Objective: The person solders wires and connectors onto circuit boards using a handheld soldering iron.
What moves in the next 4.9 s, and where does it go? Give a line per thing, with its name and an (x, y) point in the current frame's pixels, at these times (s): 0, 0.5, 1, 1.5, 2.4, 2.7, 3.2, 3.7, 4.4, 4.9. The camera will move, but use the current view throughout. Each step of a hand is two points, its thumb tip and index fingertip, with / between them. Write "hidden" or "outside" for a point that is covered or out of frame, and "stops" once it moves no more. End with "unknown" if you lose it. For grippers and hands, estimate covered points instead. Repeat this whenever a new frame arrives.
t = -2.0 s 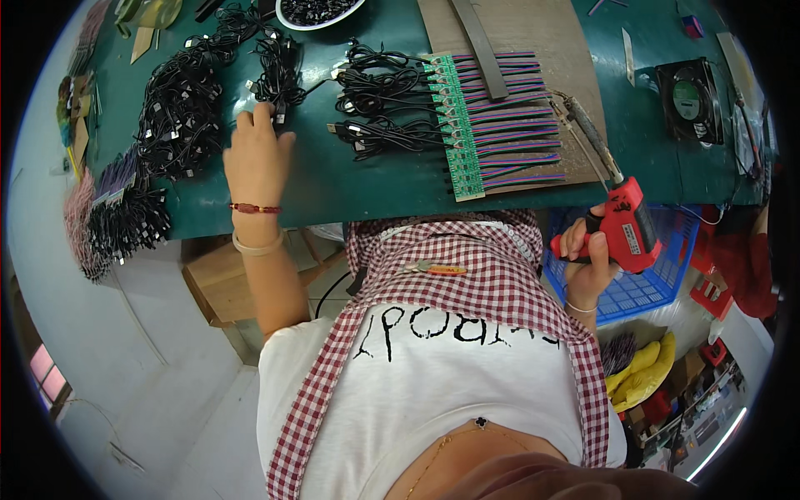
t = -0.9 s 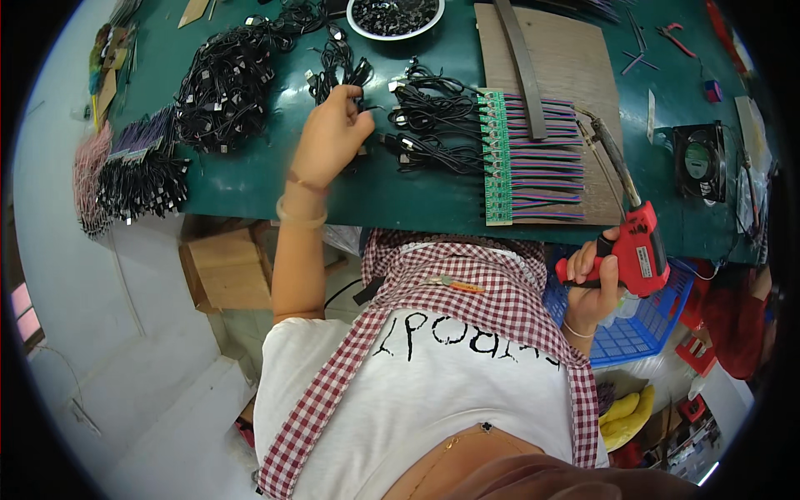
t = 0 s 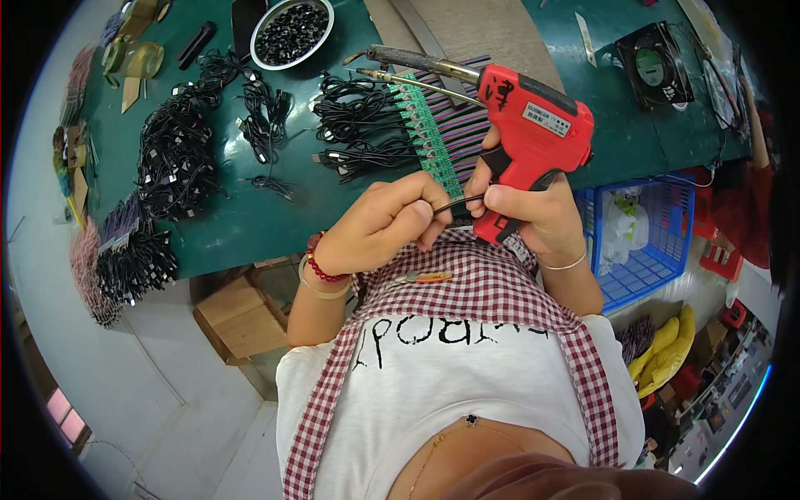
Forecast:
red soldering gun: (531, 122) (608, 115) (516, 144) (523, 129) (521, 139) (517, 142) (573, 221) (563, 243) (567, 246) (568, 247)
bundled black USB cable: (454, 206) (398, 216) (425, 217) (416, 205) (431, 205) (420, 195) (347, 175) stops
left hand: (432, 205)/(435, 224) (427, 202)/(416, 203) (447, 206)/(439, 204) (440, 194)/(429, 196) (449, 199)/(435, 200) (438, 182)/(433, 180) (422, 167)/(420, 168) (425, 166)/(421, 167) stops
right hand: (490, 192)/(485, 138) (542, 150)/(559, 117) (467, 195)/(472, 186) (476, 179)/(477, 157) (469, 188)/(471, 175) (474, 189)/(477, 177) (546, 244)/(542, 216) (529, 263)/(533, 255) stops

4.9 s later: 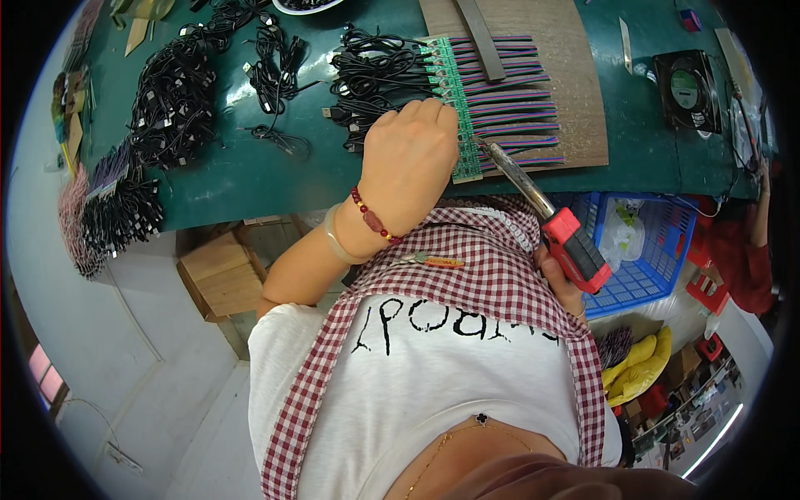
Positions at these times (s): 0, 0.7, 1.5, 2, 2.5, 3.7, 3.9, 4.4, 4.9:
red soldering gun: (574, 247) (581, 244) (718, 191) (722, 211) (736, 226) (745, 250) (727, 265) (720, 255) (638, 175)
bundled black USB cable: (354, 140) (353, 140) (374, 120) (368, 148) stops
bundled black USB cable: (274, 139) (274, 139) (274, 139) (274, 139) (274, 139) (274, 139) (274, 139) (293, 137) (451, 154)
left hand: (446, 137)/(444, 133) (446, 139)/(443, 133) (424, 154)/(417, 148) (417, 144)/(401, 129) (423, 172)/(415, 157) (351, 172)/(352, 166) (339, 210)/(339, 204) (300, 145)/(290, 130) (441, 156)/(436, 149)
right hand: (536, 258)/(541, 249) (546, 255)/(546, 246) (711, 183)/(705, 179) (714, 205)/(702, 200) (728, 221)/(722, 205) (733, 242)/(730, 221) (715, 264)/(714, 241) (705, 252)/(706, 226) (589, 201)/(603, 154)

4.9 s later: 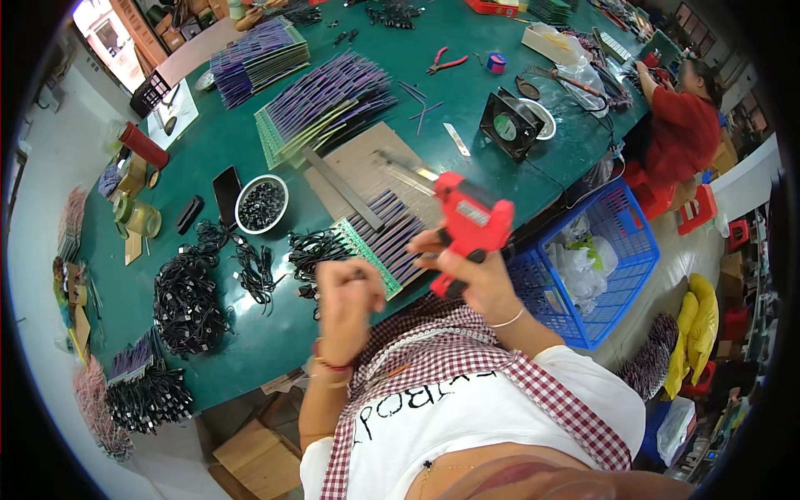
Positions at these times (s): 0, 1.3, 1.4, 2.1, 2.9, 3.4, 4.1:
red soldering gun: (470, 216) (401, 259) (398, 258) (416, 258) (430, 242) (431, 250) (435, 237)
bundled black USB cable: (356, 276) (371, 316) (369, 316) (398, 314) (396, 301) (387, 309) (385, 307)
left hand: (358, 283)/(355, 281) (383, 312)/(381, 305) (381, 309)/(379, 308) (387, 297)/(396, 314) (398, 304)/(397, 314) (404, 304)/(400, 305) (397, 300)/(390, 301)
right hand: (448, 254)/(446, 224) (394, 302)/(393, 281) (393, 298)/(394, 274) (407, 297)/(406, 270) (413, 292)/(409, 266) (413, 293)/(412, 277) (411, 278)/(413, 271)

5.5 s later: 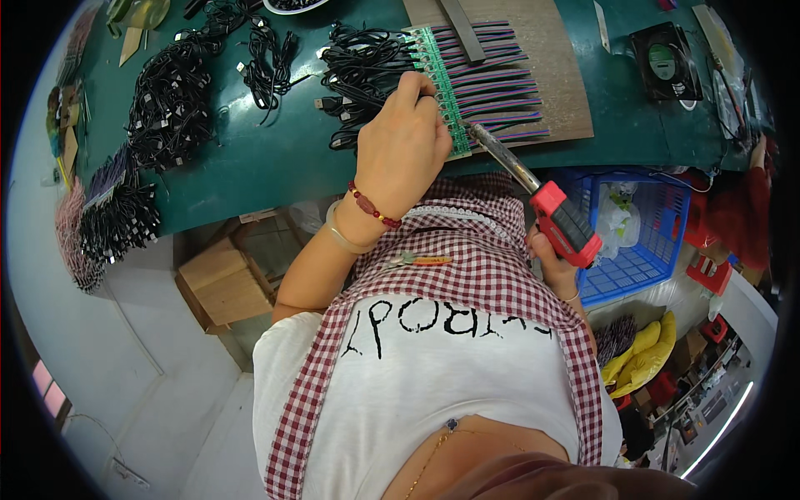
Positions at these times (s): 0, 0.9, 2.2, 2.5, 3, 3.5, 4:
red soldering gun: (562, 221) (564, 226) (562, 234) (583, 221) (607, 196) (618, 186) (600, 155)
bundled black USB cable: (435, 110) (437, 111) (438, 113) (439, 111) (387, 151) (387, 151) hidden
bundled black USB cable: hidden hidden hidden hidden (280, 68) (283, 81) (409, 107)
left hand: (437, 124)/(431, 122) (437, 125)/(430, 125) (440, 126)/(431, 126) (442, 129)/(432, 122) (277, 90)/(264, 94) (256, 95)/(280, 68) (408, 110)/(403, 112)
right hand: (528, 236)/(532, 227) (526, 240)/(531, 231) (526, 247)/(532, 238) (549, 232)/(551, 213) (579, 205)/(576, 183) (592, 196)/(585, 170) (542, 172)/(554, 133)

